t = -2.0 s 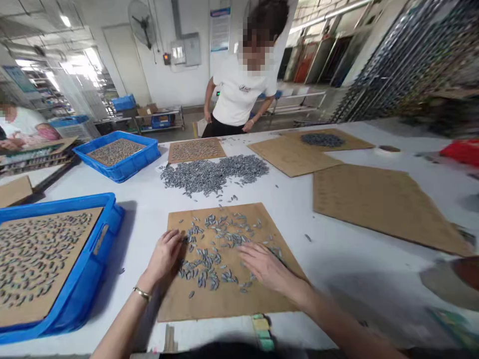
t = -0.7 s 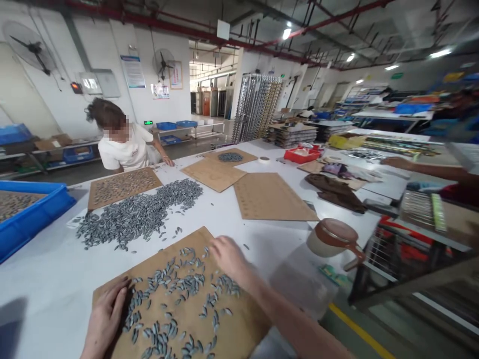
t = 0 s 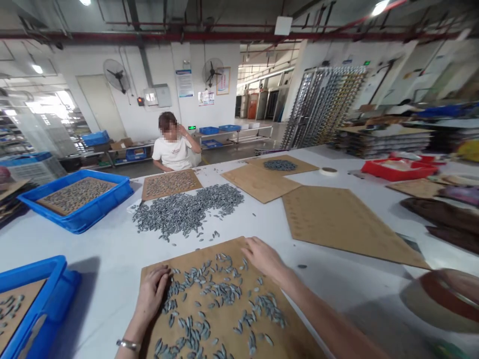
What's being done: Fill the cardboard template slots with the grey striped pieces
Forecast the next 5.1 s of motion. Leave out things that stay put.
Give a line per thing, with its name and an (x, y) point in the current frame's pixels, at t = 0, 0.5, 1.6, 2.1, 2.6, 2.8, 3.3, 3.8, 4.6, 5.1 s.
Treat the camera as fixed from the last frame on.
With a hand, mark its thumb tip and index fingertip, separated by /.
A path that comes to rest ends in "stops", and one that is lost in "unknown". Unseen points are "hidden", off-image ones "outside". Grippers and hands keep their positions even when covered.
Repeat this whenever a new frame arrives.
batch of grey striped pieces: (213, 304) (213, 304) (213, 304) (214, 282) (213, 291) (203, 315) (212, 321) (210, 324) (211, 316) (211, 323)
small handful of grey striped pieces: hidden (196, 240) (196, 240) (209, 265) hidden hidden hidden hidden hidden hidden
right hand: (245, 247)/(244, 246) (194, 253)/(194, 241) (201, 247)/(193, 244) (216, 280)/(204, 266) (251, 224)/(248, 217) (238, 292)/(227, 279) (229, 328)/(215, 316) (193, 324)/(181, 318) (234, 288)/(224, 280) (209, 315)/(198, 304)

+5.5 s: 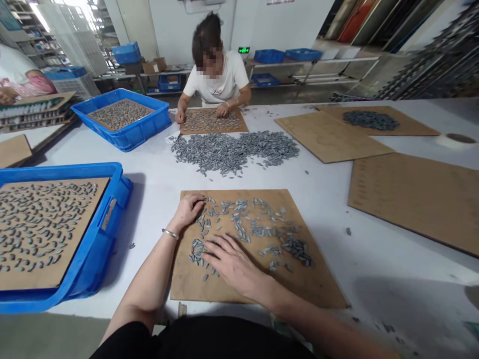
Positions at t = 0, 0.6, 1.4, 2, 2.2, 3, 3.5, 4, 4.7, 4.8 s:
batch of grey striped pieces: (239, 231) (231, 234) (228, 234) (236, 232) (231, 230) (235, 233) (235, 231) (232, 230) (226, 231) (227, 233)
left hand: (202, 202)/(205, 200) (202, 199)/(204, 198) (200, 198)/(203, 198) (201, 199)/(203, 199) (201, 198)/(202, 198) (191, 205)/(187, 200) (179, 216)/(177, 214) (179, 217)/(177, 214) (180, 218)/(178, 217) (181, 219)/(179, 218)
right hand: (212, 262)/(197, 256) (251, 271)/(240, 260) (261, 235)/(252, 225) (222, 271)/(213, 254) (247, 251)/(236, 243) (306, 258)/(299, 257) (297, 256)/(291, 256) (301, 243)/(293, 241) (265, 207)/(257, 207) (261, 200)/(255, 199)

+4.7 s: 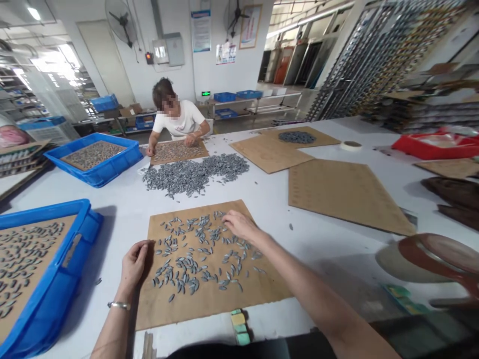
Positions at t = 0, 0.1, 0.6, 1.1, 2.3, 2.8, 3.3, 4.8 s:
left hand: (150, 245)/(150, 244) (150, 245)/(151, 245) (155, 248)/(159, 245) (165, 233)/(170, 232) (157, 238)/(159, 237) (153, 235)/(153, 235) stops
right hand: (228, 222)/(223, 223) (225, 216)/(220, 216) (208, 223)/(204, 222) (223, 231)/(221, 233) (264, 254)/(257, 252) (273, 259)/(269, 261) (268, 271)/(265, 276) (270, 262)/(268, 269)

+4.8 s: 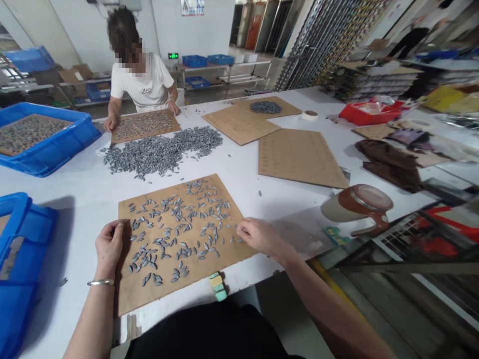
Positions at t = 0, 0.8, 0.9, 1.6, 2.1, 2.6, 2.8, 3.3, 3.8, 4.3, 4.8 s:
right hand: (241, 229)/(239, 235) (227, 241)/(226, 246) (223, 238)/(219, 241) (216, 240)/(218, 244) (222, 249)/(226, 256) (229, 251)/(233, 259) (224, 235)/(222, 239) (219, 233)/(217, 236) (233, 230)/(232, 236) (228, 225)/(228, 229) (230, 219)/(229, 223)

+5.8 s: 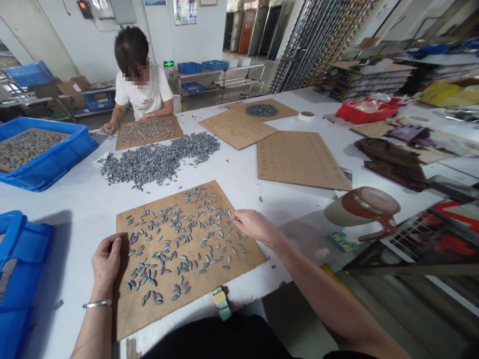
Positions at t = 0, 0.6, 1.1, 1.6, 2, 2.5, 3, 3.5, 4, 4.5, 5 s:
right hand: (236, 221)/(232, 225) (228, 222)/(229, 226) (230, 218)/(231, 224) (229, 213)/(230, 215) (232, 218)/(229, 219) (230, 218)/(230, 220) (231, 212)/(228, 215) (237, 223)/(236, 225) (238, 238)/(236, 242) (228, 217)/(227, 219) (242, 229)/(241, 234)

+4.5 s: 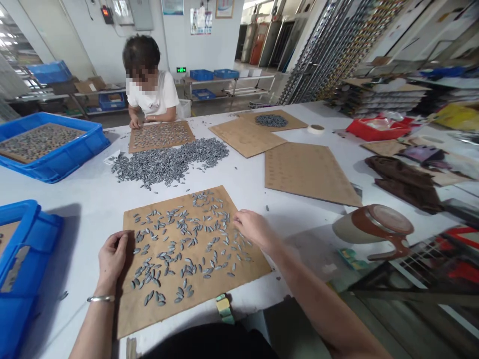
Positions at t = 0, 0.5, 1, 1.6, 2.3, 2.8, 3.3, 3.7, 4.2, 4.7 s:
batch of grey striped pieces: (186, 246) (185, 244) (190, 244) (185, 239) (184, 240) (193, 236) (192, 238) (186, 238) stops
left hand: (128, 236)/(129, 235) (128, 235)/(129, 235) (155, 251)/(156, 249) (202, 258)/(202, 254) (204, 254)/(202, 258) (216, 258)/(212, 264) (209, 259)/(208, 264) (190, 253)/(192, 256) (202, 252)/(205, 253) (202, 248)/(204, 251)
right hand: (234, 222)/(233, 225) (249, 236)/(247, 241) (239, 251)/(237, 253) (219, 251)/(220, 256) (212, 240)/(213, 244) (218, 245)/(211, 251) (221, 241)/(222, 247) (220, 238)/(220, 242) (219, 239)/(221, 241) (213, 235)/(215, 238)

